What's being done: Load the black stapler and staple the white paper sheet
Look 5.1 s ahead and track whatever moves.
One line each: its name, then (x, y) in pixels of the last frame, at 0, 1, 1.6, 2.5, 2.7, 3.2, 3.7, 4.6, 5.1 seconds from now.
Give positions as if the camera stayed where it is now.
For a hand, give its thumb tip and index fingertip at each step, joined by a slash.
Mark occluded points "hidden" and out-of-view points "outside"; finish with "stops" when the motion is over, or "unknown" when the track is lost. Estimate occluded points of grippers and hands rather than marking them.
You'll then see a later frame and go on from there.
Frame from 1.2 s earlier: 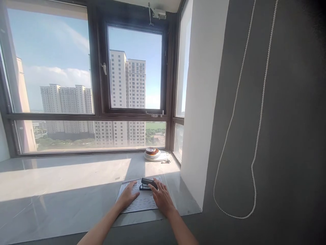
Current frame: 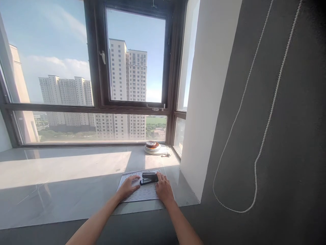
left hand: (140, 185)/(141, 178) (140, 186)/(140, 177) (140, 186)/(140, 177) (141, 188)/(140, 178) (141, 188)/(140, 177) (142, 187)/(142, 178) (140, 185)/(141, 181) (141, 186)/(142, 178) (142, 170)/(143, 176)
right hand: (159, 183)/(157, 172) (160, 183)/(158, 171) (160, 183)/(158, 172) (160, 182)/(158, 172) (160, 183)/(158, 172) (160, 182)/(158, 172) (158, 184)/(155, 175) (157, 184)/(153, 178) (155, 184)/(151, 180)

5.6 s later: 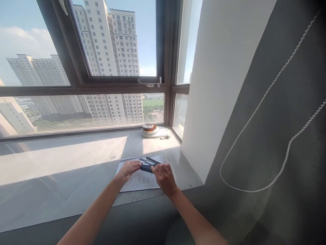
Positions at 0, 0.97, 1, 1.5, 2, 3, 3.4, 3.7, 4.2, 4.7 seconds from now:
short strip of staples: hidden (144, 153) (144, 154) (166, 147) (169, 153) stops
short strip of staples: (113, 158) (113, 158) (113, 158) (113, 158) (113, 158) (126, 155) (132, 159) (133, 157) (138, 163) (138, 163)
left hand: (142, 161)/(140, 161) (142, 154)/(144, 147) (142, 154)/(143, 147) (136, 147)/(137, 146) (113, 157)/(114, 155) (125, 157)/(127, 153) (133, 158)/(135, 157) (132, 159)/(135, 155) (139, 164)/(141, 159) (139, 165)/(141, 160)
right hand: (156, 171)/(151, 167) (146, 156)/(143, 152) (145, 156)/(141, 152) (165, 147)/(166, 147) (171, 147)/(171, 151) (150, 171)/(150, 166) stops

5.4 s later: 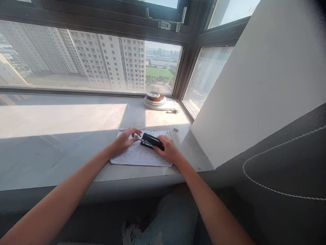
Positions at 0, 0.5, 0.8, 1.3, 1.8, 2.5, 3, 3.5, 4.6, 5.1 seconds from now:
black stapler: (152, 142) (152, 142) (152, 142) (152, 142) (152, 142) (152, 142) (152, 142) (152, 142) (176, 148) (138, 148)
white handwritten paper sheets: (142, 149) (142, 149) (142, 149) (142, 149) (142, 149) (142, 149) (142, 149) (142, 149) (164, 152) (125, 155)
left hand: (140, 138)/(142, 134) (139, 138)/(141, 133) (140, 138)/(142, 134) (139, 139)/(142, 133) (139, 139)/(141, 133) (135, 139)/(136, 137) (138, 147)/(140, 135) (139, 149)/(143, 136) (62, 145)/(67, 138) (65, 146)/(68, 139)
right hand: (154, 146)/(154, 143) (154, 146)/(154, 144) (154, 146)/(155, 144) (154, 147)/(154, 143) (154, 146)/(155, 144) (154, 146)/(156, 143) (154, 146)/(155, 143) (153, 146)/(153, 143) (174, 138)/(170, 131) (133, 137)/(129, 133)

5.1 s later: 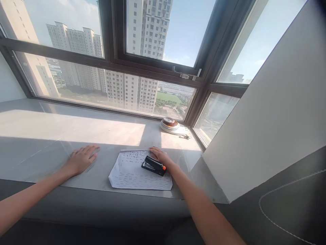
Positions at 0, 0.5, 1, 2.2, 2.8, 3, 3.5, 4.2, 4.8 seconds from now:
black stapler: (154, 166) (122, 161) (152, 164) (159, 163) (159, 163) (159, 163) (160, 158) (164, 156) (162, 153)
white handwritten paper sheets: (140, 171) (103, 169) (138, 168) (145, 169) (144, 169) (144, 170) (146, 170) (147, 168) (149, 169)
left hand: (97, 154)/(99, 147) (90, 147)/(93, 145) (91, 150)/(94, 149) (160, 145)/(160, 146) (160, 144)/(159, 144) (157, 147)/(158, 146) stops
right hand: (151, 155)/(148, 151) (123, 152)/(118, 149) (156, 155)/(150, 154) (169, 149)/(168, 150) (162, 145)/(162, 145) (158, 147)/(158, 148) (161, 157)/(161, 152) (164, 160)/(168, 153) (165, 157)/(160, 148)

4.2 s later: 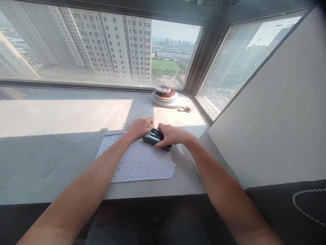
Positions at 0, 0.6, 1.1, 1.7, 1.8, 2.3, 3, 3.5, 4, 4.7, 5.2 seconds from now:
black stapler: (157, 140) (154, 136) (153, 135) (165, 123) stops
left hand: (151, 126)/(152, 126) (149, 128)/(151, 128) (150, 128)/(151, 127) (149, 123)/(151, 125) (149, 123)/(151, 125) (156, 131)/(153, 133) stops
right hand: (155, 147)/(161, 135) (157, 142)/(149, 130) (154, 140)/(149, 130) (165, 123)/(160, 119) (165, 125)/(158, 122) (164, 118)/(164, 126) (163, 114)/(163, 111) (159, 121)/(159, 115) (158, 122)/(158, 118) (162, 117)/(160, 118) (165, 112)/(164, 120)

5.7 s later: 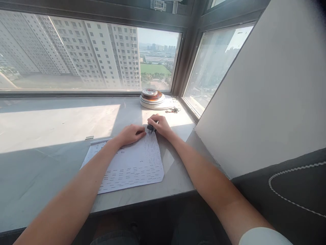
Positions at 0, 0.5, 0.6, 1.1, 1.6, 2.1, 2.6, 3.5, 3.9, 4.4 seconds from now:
black stapler: (152, 127) (152, 128) (152, 127) (151, 127) (152, 127) (153, 126) (154, 125) (161, 126) (140, 145) (136, 147)
left hand: (145, 134)/(140, 137) (144, 134)/(141, 137) (145, 134)/(141, 137) (144, 134)/(142, 137) (144, 134)/(142, 137) (144, 134)/(142, 137) (145, 134)/(140, 137) (145, 135)/(139, 137) (139, 136)/(135, 137) (137, 130)/(143, 129)
right hand: (147, 118)/(151, 127) (149, 124)/(149, 129) (149, 124)/(149, 128) (148, 125)/(146, 129) (145, 128)/(146, 131) (147, 125)/(145, 127) (156, 114)/(157, 122) (167, 110)/(164, 119) (136, 120)/(139, 135) (136, 126)/(137, 137)

